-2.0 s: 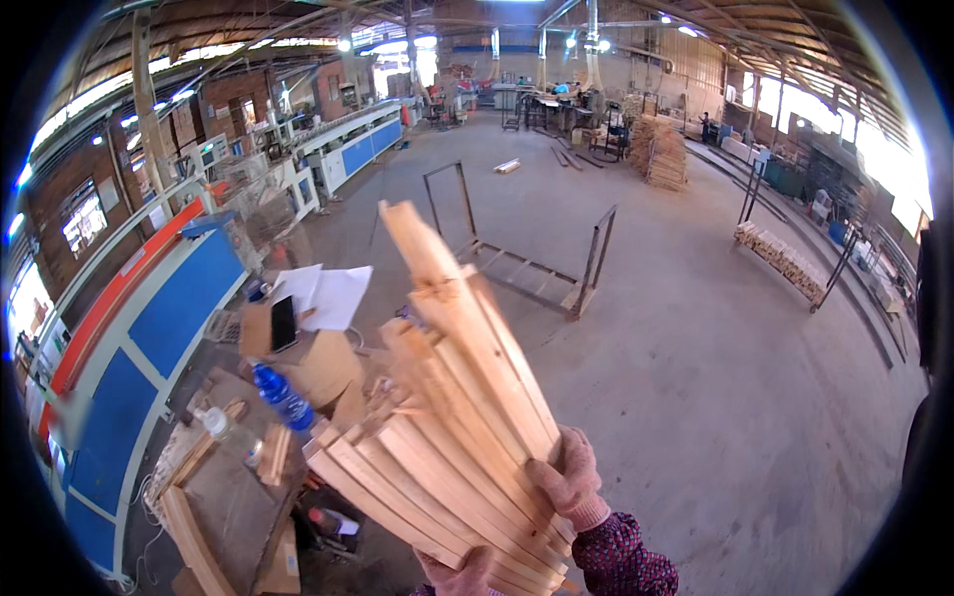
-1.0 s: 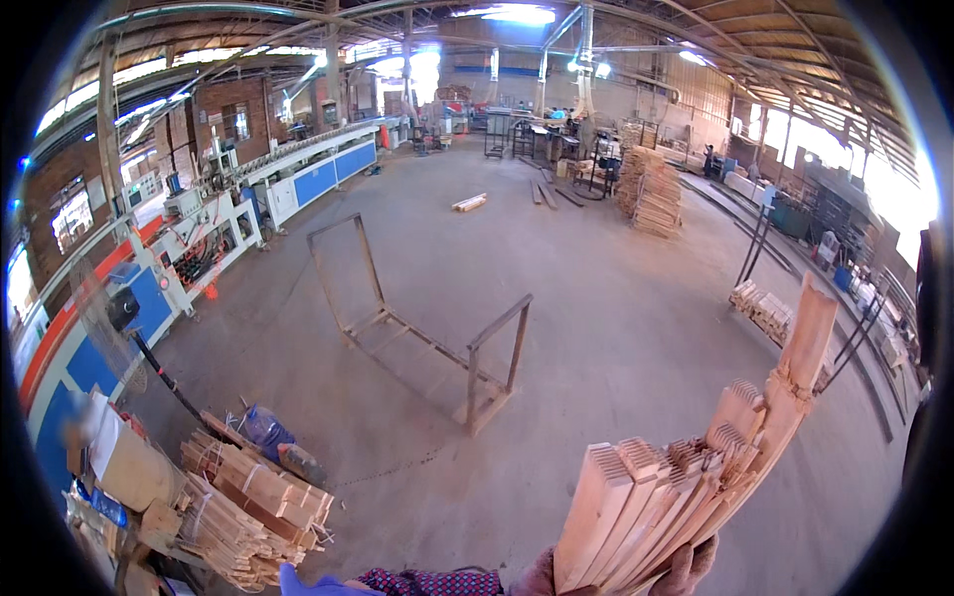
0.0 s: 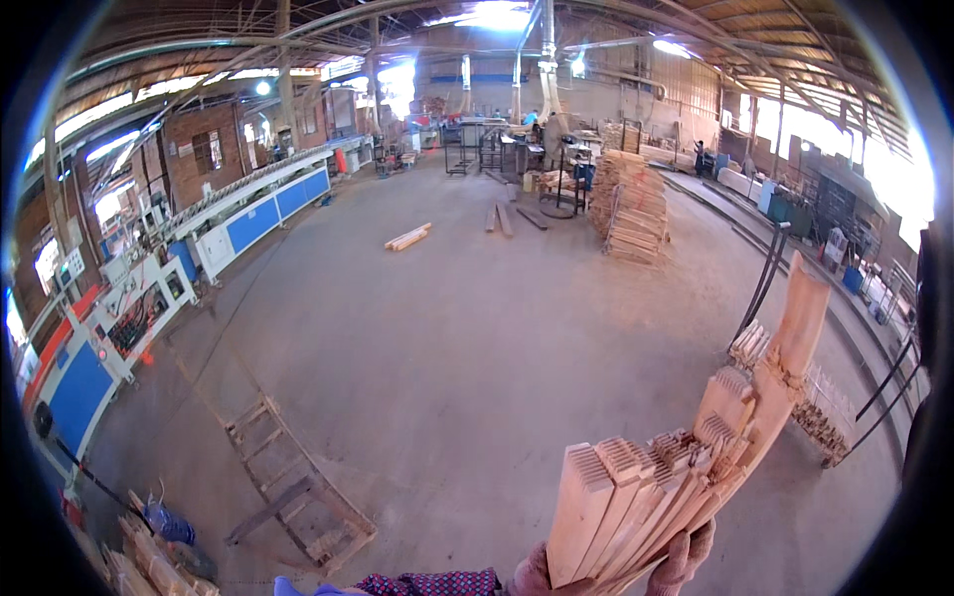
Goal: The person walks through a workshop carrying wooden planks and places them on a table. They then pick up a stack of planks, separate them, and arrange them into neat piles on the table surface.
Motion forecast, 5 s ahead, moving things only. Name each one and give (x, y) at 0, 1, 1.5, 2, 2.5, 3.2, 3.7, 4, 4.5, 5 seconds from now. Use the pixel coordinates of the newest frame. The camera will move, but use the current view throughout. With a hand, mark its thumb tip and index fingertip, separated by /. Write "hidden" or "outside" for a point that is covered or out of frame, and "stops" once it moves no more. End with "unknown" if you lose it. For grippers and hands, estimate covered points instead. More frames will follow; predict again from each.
bundle of wooden planks: (663, 499) (729, 294) (721, 247) (730, 232) (729, 216) (726, 204) (722, 192) (717, 190) (698, 179) (690, 174)
left hand: (594, 575)/(573, 530) (709, 322)/(693, 311) (712, 253)/(702, 248) (721, 241)/(712, 237) (723, 223)/(715, 221) (723, 211)/(716, 209) (721, 197)/(714, 196) (717, 196)/(711, 195) (700, 183)/(694, 182) (691, 177)/(685, 175)
right hand: (681, 535)/(698, 504) (744, 303)/(745, 305) (737, 261)/(741, 264) (741, 237)/(744, 240) (739, 222)/(743, 223) (735, 206)/(738, 208) (732, 195)/(734, 196) (726, 193)/(729, 193) (706, 182)/(707, 181) (697, 175)/(699, 175)

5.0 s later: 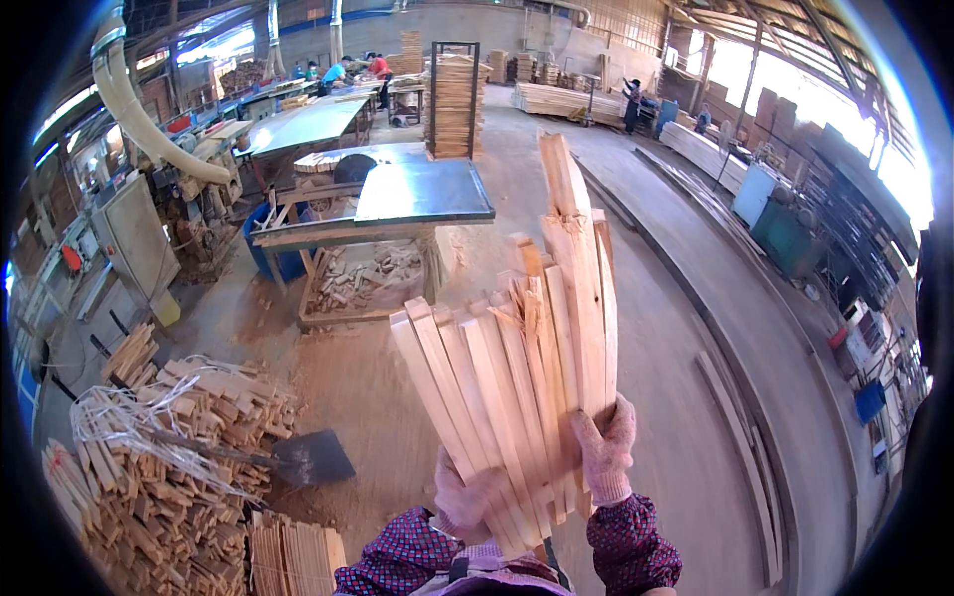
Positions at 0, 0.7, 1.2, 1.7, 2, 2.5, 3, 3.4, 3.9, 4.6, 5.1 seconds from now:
bundle of wooden planks: (519, 402) (431, 220) (437, 207) (437, 233) (441, 211) (452, 199) (456, 200) (458, 195) stops
left hand: (499, 469)/(467, 431) (413, 228)/(399, 229) (420, 193)/(418, 198) (409, 245)/(407, 250) (417, 216)/(419, 218) (436, 197)/(430, 204) (441, 203)/(423, 201) (468, 201)/(458, 195) (467, 192)/(457, 187) stops
right hand: (575, 416)/(600, 391) (460, 222)/(479, 216) (459, 207)/(474, 210) (455, 219)/(469, 225) (455, 199)/(467, 210) (472, 194)/(485, 206) (458, 161)/(451, 163) (462, 179)/(456, 185) stops

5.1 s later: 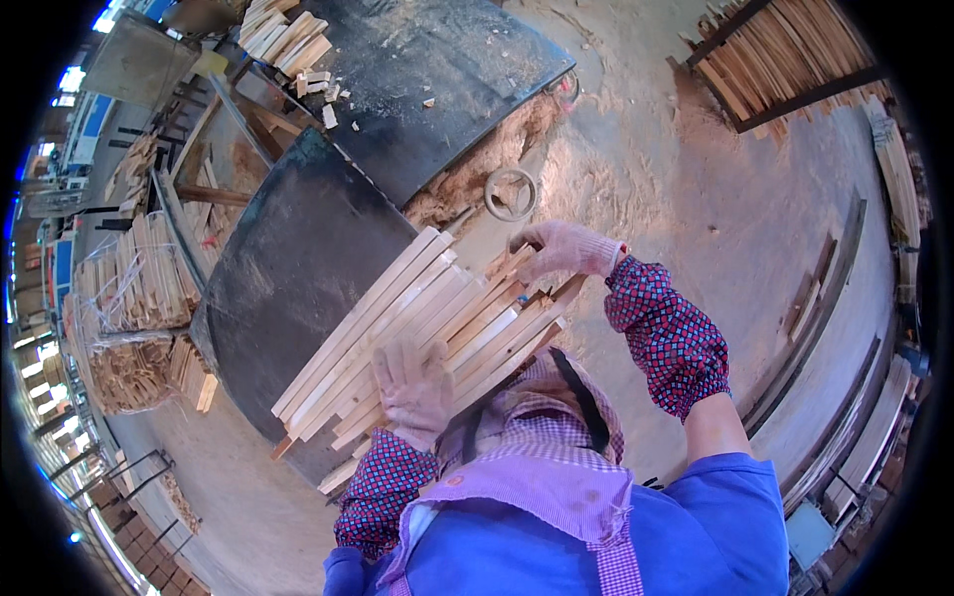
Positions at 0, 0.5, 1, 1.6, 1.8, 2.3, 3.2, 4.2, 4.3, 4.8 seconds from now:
bundle of wooden planks: (420, 346) (419, 346) (417, 343) (415, 352) (412, 347) (415, 350) (413, 358) stops
left hand: (448, 376)/(435, 344) (450, 378)/(438, 343) (411, 337)/(355, 276) (409, 353)/(361, 284) (417, 347)/(359, 278) (401, 351)/(350, 289) (387, 347)/(336, 294) (365, 341)/(344, 307) (375, 341)/(356, 308) (386, 343)/(368, 312)
right hand: (523, 278)/(512, 252) (539, 265)/(528, 232) (546, 359)/(543, 347) (467, 356)/(465, 324) (438, 253)/(476, 214) (417, 256)/(460, 232) (407, 295)/(447, 251) (462, 292)/(483, 270) (473, 302)/(486, 262) (473, 304)/(490, 285)

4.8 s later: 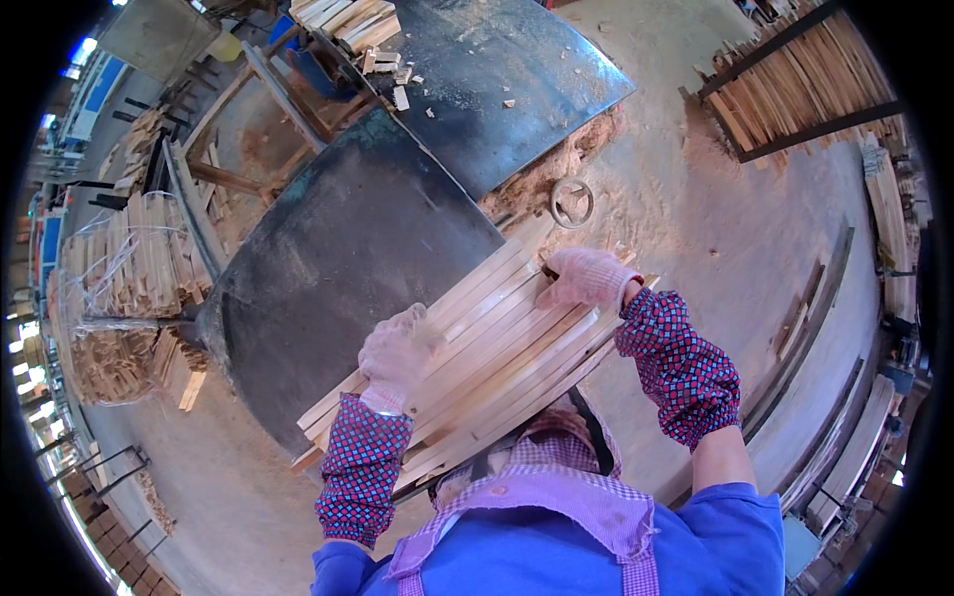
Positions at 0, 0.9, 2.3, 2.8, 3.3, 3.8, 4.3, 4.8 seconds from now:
bundle of wooden planks: (465, 361) (467, 360) (472, 353) (479, 348) (462, 364) (461, 375) (467, 353) (449, 346)
left hand: (439, 343)/(419, 310) (446, 337)/(424, 305) (445, 343)/(402, 301) (434, 364)/(394, 328) (449, 371)/(398, 346) (444, 363)/(399, 331) (453, 323)/(402, 288) (412, 343)/(378, 324)
right hand: (543, 305)/(554, 287) (544, 279)/(550, 272) (596, 242)/(600, 223) (616, 72)/(618, 80) (571, 67)/(572, 76) (619, 64)/(617, 64) (563, 411)/(554, 414) (486, 419)/(493, 420)

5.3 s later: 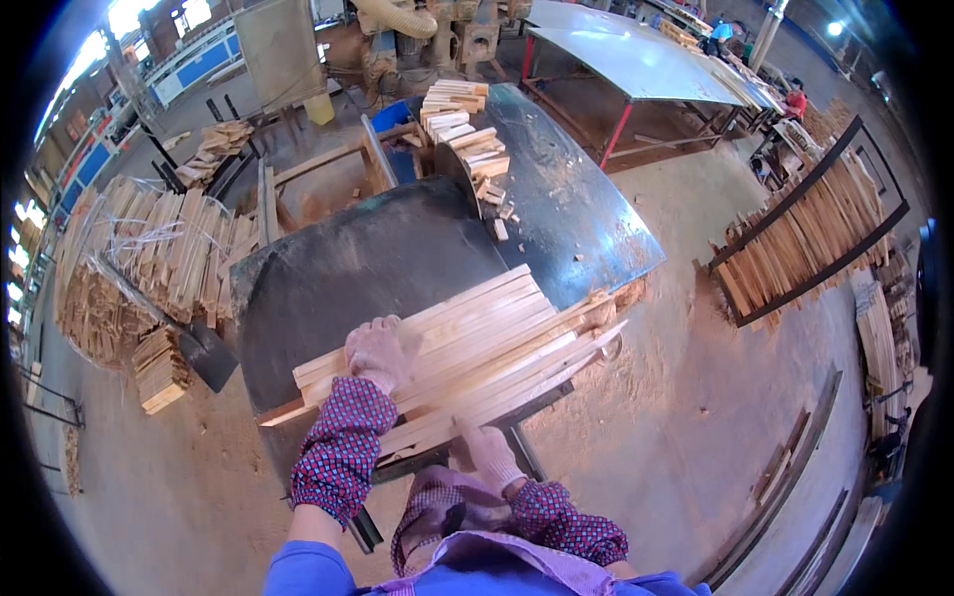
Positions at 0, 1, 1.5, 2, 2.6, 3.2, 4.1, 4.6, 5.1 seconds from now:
bundle of wooden planks: (447, 365) (386, 204) (376, 225) (414, 335) (459, 429) (343, 394) (307, 407) (383, 453) (388, 457)
dark metal sliding saw table: (373, 283) (348, 156) (332, 178) (358, 260) (426, 361) stops
left hand: (418, 339)/(392, 324) (363, 178)/(347, 175) (367, 190)/(351, 187) (403, 291)/(383, 282) (452, 357)/(452, 331) (270, 389)/(239, 303) (351, 475)/(323, 449) (423, 506)/(416, 528) (290, 407)/(282, 380)
right hand: (457, 428)/(458, 437) (388, 228)/(390, 250) (397, 248)/(406, 270) (458, 359)/(453, 385) (515, 447)/(515, 460) (454, 371)/(467, 367) (379, 430)/(396, 353) (376, 433)/(387, 390) (415, 468)/(433, 427)

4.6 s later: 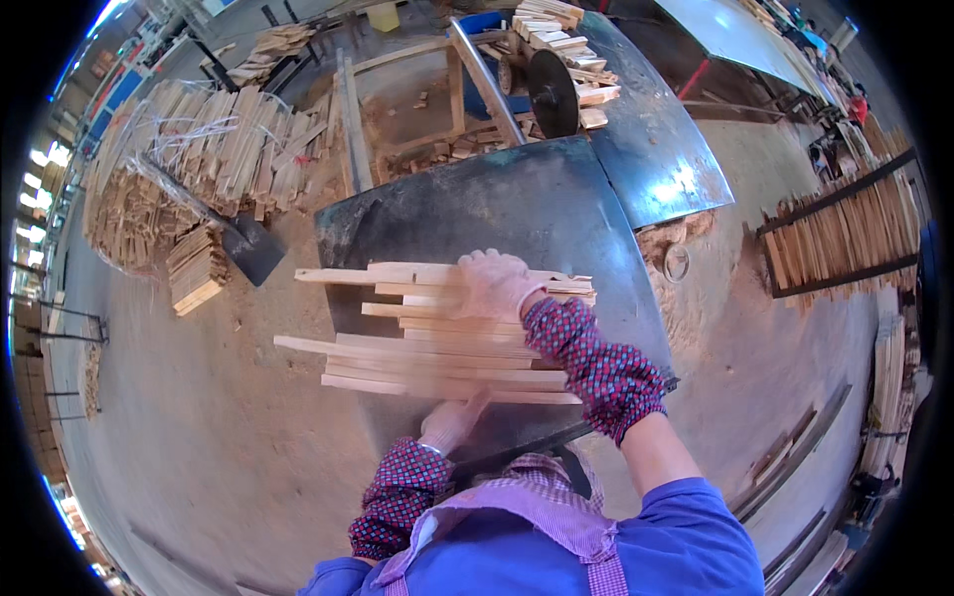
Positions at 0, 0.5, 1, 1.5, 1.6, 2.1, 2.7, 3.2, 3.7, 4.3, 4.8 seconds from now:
bundle of wooden planks: (455, 335) (471, 333) (462, 343) (470, 341) (473, 339) (481, 335) (485, 332) (480, 331) (494, 331) (580, 349) (571, 342)
left hand: (486, 396)/(471, 422) (366, 278)/(360, 250) (370, 290)/(364, 257) (363, 281)/(360, 256) (372, 280)/(366, 253) (409, 284)/(399, 249) (436, 290)/(431, 258) (447, 286)/(439, 260) (479, 292)/(468, 262) (571, 309)/(548, 281) (559, 310)/(540, 266)
right hand: (455, 310)/(470, 268) (500, 345)/(522, 305) (596, 321)/(609, 298) (567, 281)/(559, 269) (576, 280)/(571, 268) (605, 284)/(601, 269) (634, 270)/(630, 266) (621, 332)/(614, 329) (494, 383)/(470, 398) (598, 398)/(585, 416) (600, 407)/(597, 406)

